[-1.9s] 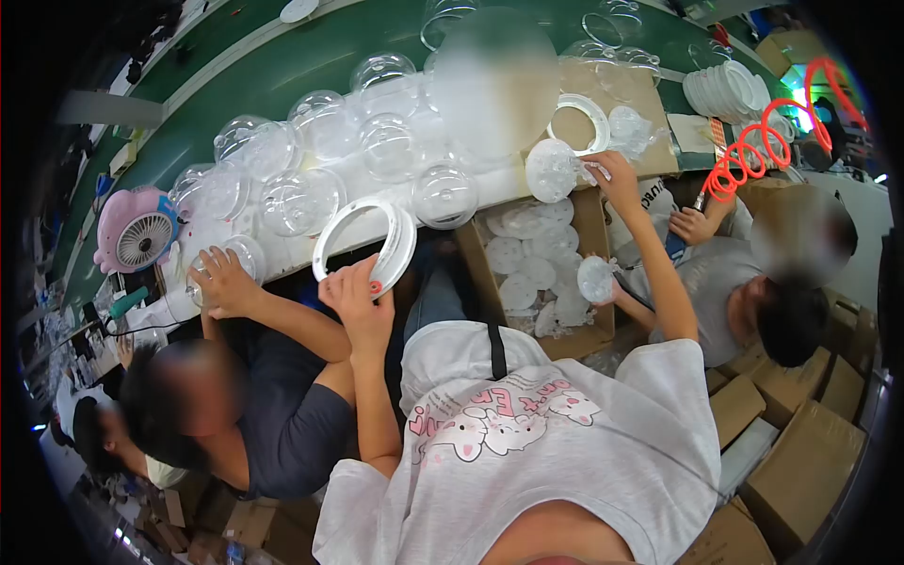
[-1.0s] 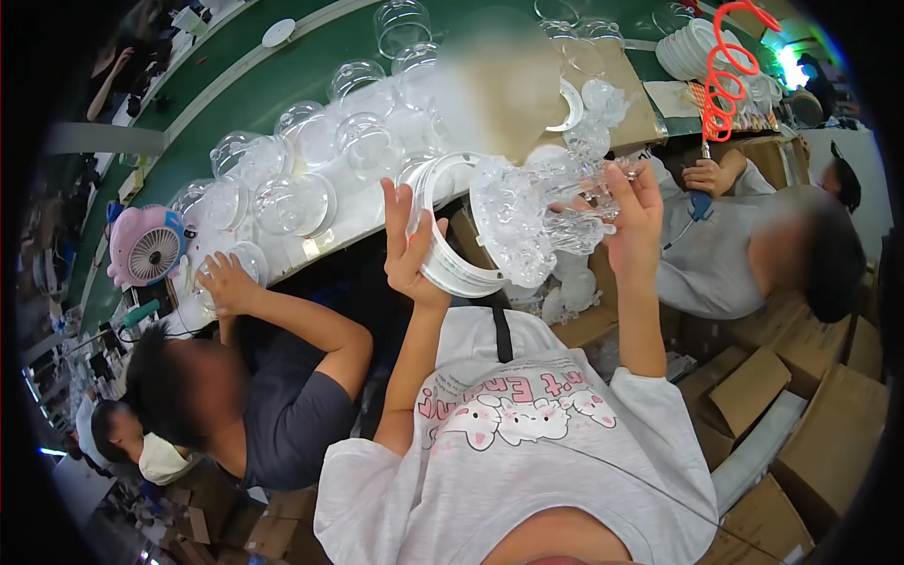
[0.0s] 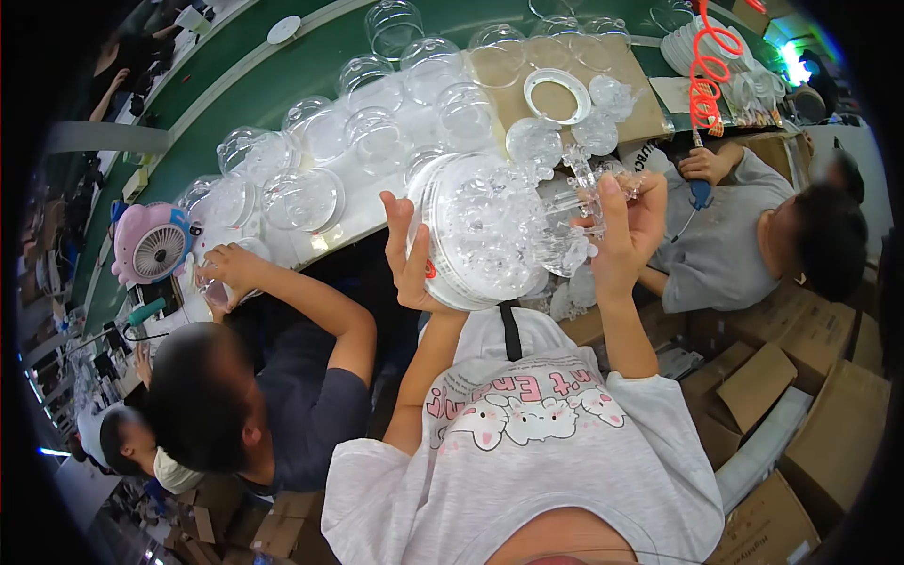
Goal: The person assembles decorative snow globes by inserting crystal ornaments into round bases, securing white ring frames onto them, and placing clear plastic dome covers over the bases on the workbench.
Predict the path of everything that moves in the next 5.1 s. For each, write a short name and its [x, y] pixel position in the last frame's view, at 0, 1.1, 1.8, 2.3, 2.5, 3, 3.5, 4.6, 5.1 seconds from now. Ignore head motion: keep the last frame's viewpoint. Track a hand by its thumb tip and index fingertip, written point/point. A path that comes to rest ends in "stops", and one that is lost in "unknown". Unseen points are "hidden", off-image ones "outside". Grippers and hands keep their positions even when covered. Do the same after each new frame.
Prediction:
white ring base: [473, 230] [461, 206] [445, 221] [435, 236] [435, 244] [453, 238] [438, 218] [419, 258] [371, 237]
clear crystal ornament: [520, 223] [506, 201] [447, 234] [437, 255] [437, 259] [469, 232] [466, 217] [442, 257] [376, 234]
left hand: [477, 247]/[433, 223] [444, 219]/[400, 181] [393, 233]/[390, 197] [379, 250]/[380, 219] [378, 252]/[378, 224] [373, 244]/[423, 215] [351, 247]/[407, 193] [350, 304]/[388, 245] [342, 261]/[360, 231]
right hand: [608, 180]/[619, 188] [552, 262]/[532, 175] [512, 237]/[500, 177] [486, 218]/[478, 193] [485, 223]/[478, 199] [508, 193]/[494, 178] [554, 212]/[536, 138] [479, 240]/[478, 210] [388, 246]/[376, 208]

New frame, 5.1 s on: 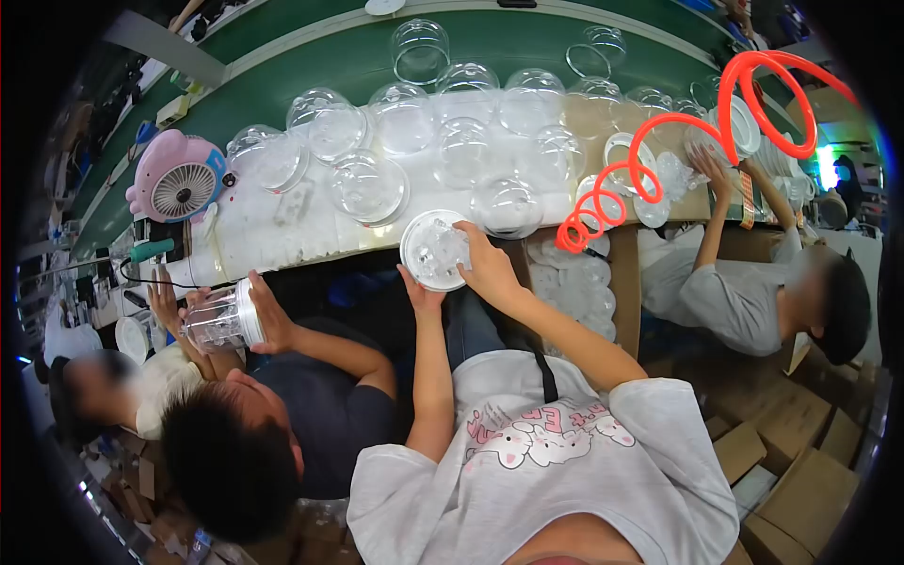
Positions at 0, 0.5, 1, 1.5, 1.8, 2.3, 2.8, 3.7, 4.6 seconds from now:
white ring base: [439, 250] [434, 217] [426, 211] [380, 188] [360, 181] [373, 184] stops
clear crystal ornament: [445, 249] [432, 216] [423, 208] [375, 185] [355, 179] [370, 180] stops
clear plastic dome: [421, 52] [421, 52] [421, 52] [421, 52] [421, 52] [383, 62] [341, 39] [361, 180] [356, 181]
assembled snow globe: [367, 188] [367, 188] [358, 189] [294, 212] [285, 220] stops
left hand: [396, 264]/[420, 238] [401, 232]/[387, 247] [391, 213]/[333, 201] [325, 217]/[279, 237] [337, 238]/[300, 260] [399, 213]/[347, 210] [398, 212]/[352, 209] stops
right hand: [462, 267]/[463, 225] [445, 236]/[451, 200] [442, 233]/[445, 197] [390, 201]/[382, 169] [375, 190]/[367, 161] [357, 38]/[373, 21] [326, 21]/[342, 8] [350, 172]/[356, 156] [347, 176]/[344, 159]

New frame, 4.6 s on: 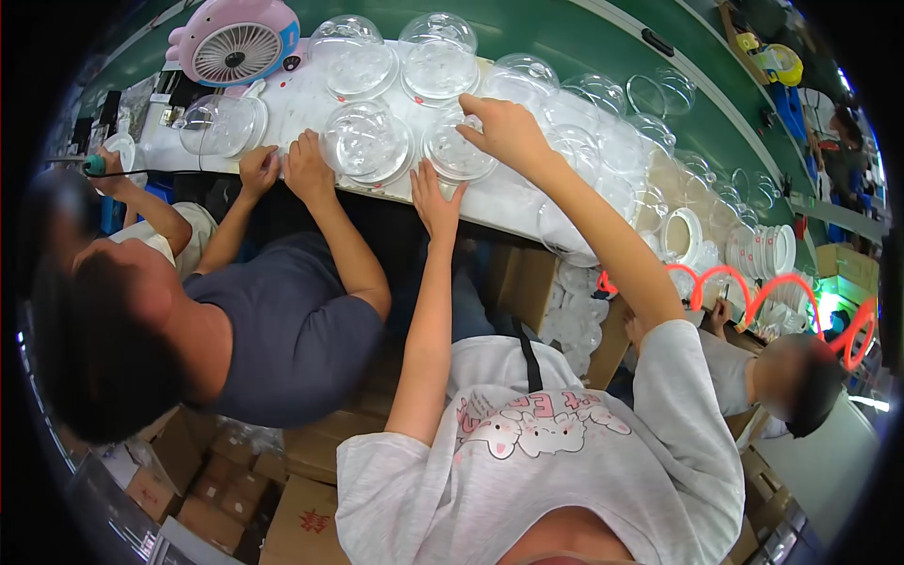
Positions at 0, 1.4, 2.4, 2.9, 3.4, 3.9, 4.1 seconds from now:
clear crystal ornament: [459, 141] [441, 140] stops
clear plastic dome: [460, 137] [440, 136] stops
white ring base: [681, 237] [681, 237] [693, 239] [708, 382] [565, 304] [526, 283] [556, 290]
clear crystal ornament: hidden hidden [709, 300] [709, 300] [702, 298] [676, 283] [692, 314]
left hand: [466, 184]/[426, 161] [430, 221]/[424, 215] [467, 276]/[469, 268] [633, 402]/[650, 339] [526, 321]/[533, 274] [477, 298]/[483, 273] [511, 290]/[523, 281]
right hand: [461, 129]/[468, 110] [479, 194]/[493, 159] [690, 253]/[695, 248] [730, 410]/[732, 393] [694, 305]/[705, 289] [690, 291]/[698, 287] [719, 344]/[717, 342]

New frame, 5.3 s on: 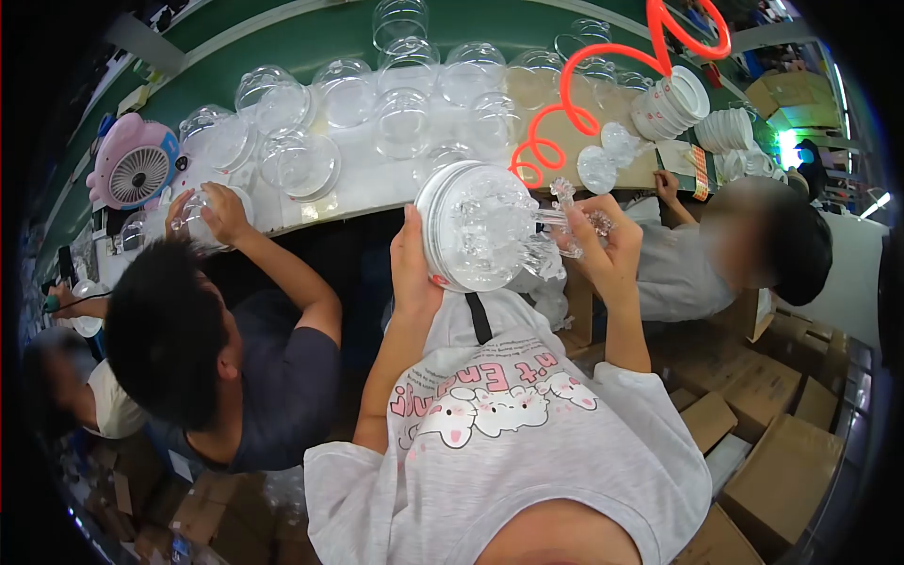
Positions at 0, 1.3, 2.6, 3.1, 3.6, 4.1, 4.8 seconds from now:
white ring base: [308, 167] [308, 167] [305, 169] [301, 180] [269, 186] [219, 215] [219, 215]
clear crystal ornament: [299, 165] [299, 165] [302, 166] [296, 178] [261, 184] [211, 216] [211, 216]
clear plastic dome: [295, 162] [295, 162] [298, 161] [292, 175] [256, 183] [206, 215] [206, 215]
white ring base: [472, 226] [425, 232] [359, 190] [359, 185] [348, 176] [327, 166] [320, 156]
clear crystal ornament: [511, 226] [444, 228] [367, 196] [366, 192] [353, 183] [332, 171] [330, 163]
clear plastic dome: [400, 25] [400, 25] [400, 25] [400, 25] [400, 25] [400, 25] [322, 39]
left hand: [405, 209]/[444, 197] [363, 229]/[396, 209] [331, 180]/[281, 187] [320, 190]/[279, 191] [280, 182]/[242, 195] [349, 197]/[299, 185] [351, 186]/[299, 184]
right hand: [570, 213]/[573, 216] [494, 254]/[495, 196] [384, 212]/[403, 186] [385, 209]/[403, 181] [369, 200]/[391, 178] [352, 189]/[364, 175] [305, 18]/[319, 4]

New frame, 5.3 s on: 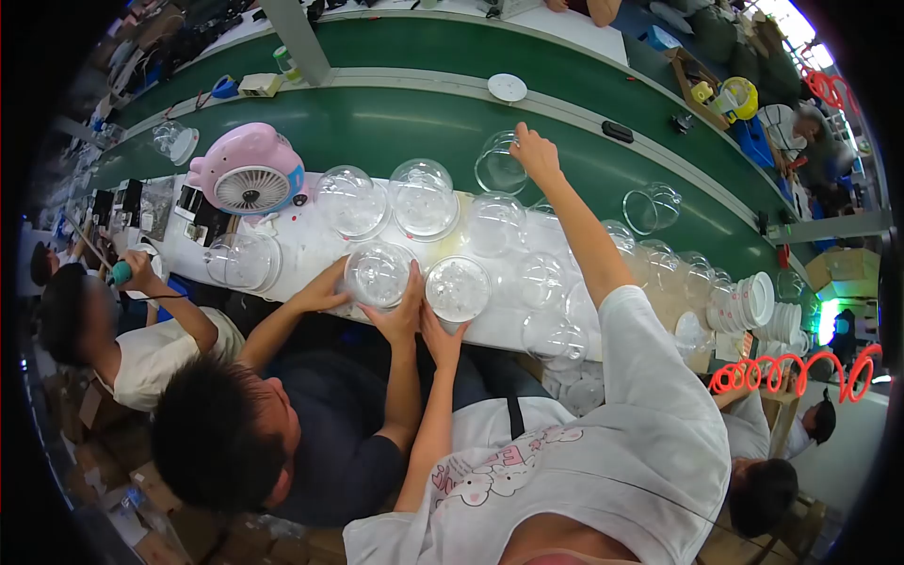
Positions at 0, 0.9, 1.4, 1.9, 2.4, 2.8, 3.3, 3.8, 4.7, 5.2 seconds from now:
white ring base: [456, 290] [449, 297] [435, 303] [432, 303] [436, 301] [441, 297] [450, 296] [429, 278] [445, 284] [445, 284]
clear crystal ornament: [456, 288] [450, 295] [434, 302] [431, 303] [435, 301] [441, 296] [449, 294] [423, 276] [439, 282] [439, 282]
clear plastic dome: [503, 164] [464, 291] [436, 306] [424, 310] [423, 308] [430, 304] [449, 289] [418, 274] [440, 282] [440, 282]
clear plastic dome: [555, 338] [555, 338] [555, 338] [555, 338] [555, 338] [555, 338] [555, 338] [560, 340] [639, 382] [639, 317]
left hand: [469, 321]/[425, 297] [468, 322]/[423, 302] [465, 322]/[420, 302] [466, 322]/[420, 301] [466, 320]/[420, 300] [470, 320]/[422, 299] [464, 315]/[423, 294] [439, 295]/[398, 284] [493, 325]/[469, 299] [500, 332]/[484, 301]
right hand: [511, 142]/[523, 132] [473, 294]/[482, 277] [456, 306]/[461, 293] [445, 300]/[453, 287] [446, 299]/[452, 285] [450, 298]/[457, 283] [474, 356]/[486, 328] [552, 373]/[559, 361] [664, 383]/[671, 391] [665, 319]/[673, 321]

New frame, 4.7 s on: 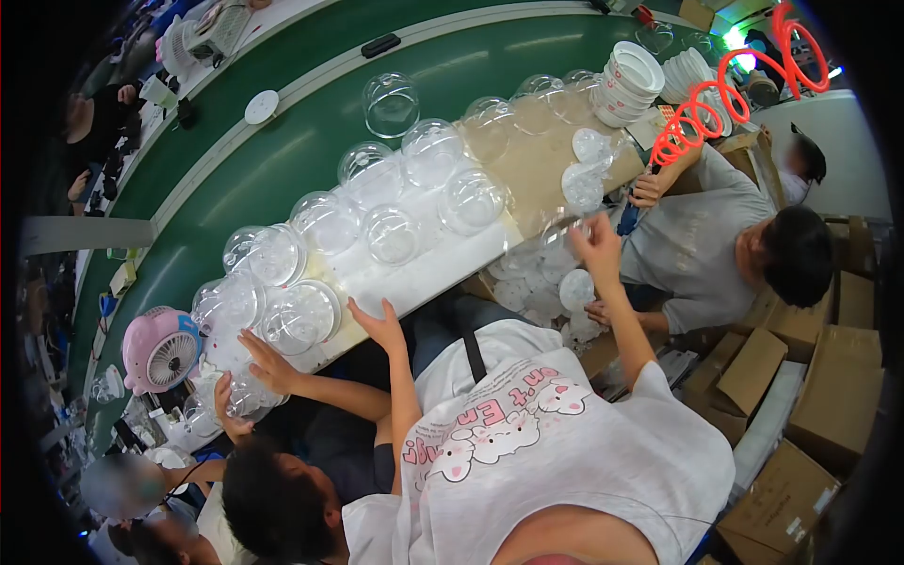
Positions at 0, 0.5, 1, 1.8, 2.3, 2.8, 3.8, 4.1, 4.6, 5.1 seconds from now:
clear plastic dome: [565, 236] [525, 176] stops
clear plastic dome: [391, 105] [391, 105] [391, 105] [333, 201] [349, 288] [359, 286] stops
white ring base: [637, 69] [637, 69] [637, 69] [637, 69] [637, 69] [637, 69] [635, 62] [637, 64] [639, 80] [630, 33]
left hand: [384, 301]/[349, 298] [395, 301]/[362, 289] [405, 275]/[371, 258] [353, 320]/[327, 312] [361, 335]/[340, 325] [377, 324]/[350, 322] [391, 345]/[382, 337] [392, 341]/[384, 333] [393, 340]/[384, 331] [387, 323]/[378, 314]
right hand: [572, 229]/[589, 229] [535, 164]/[548, 158] [395, 91]/[415, 70] [337, 204]/[349, 186] [341, 305]/[334, 285] [485, 159]/[480, 149] [626, 73]/[639, 67] [624, 84]/[637, 78] [623, 85]/[633, 77] [621, 43]/[632, 42]

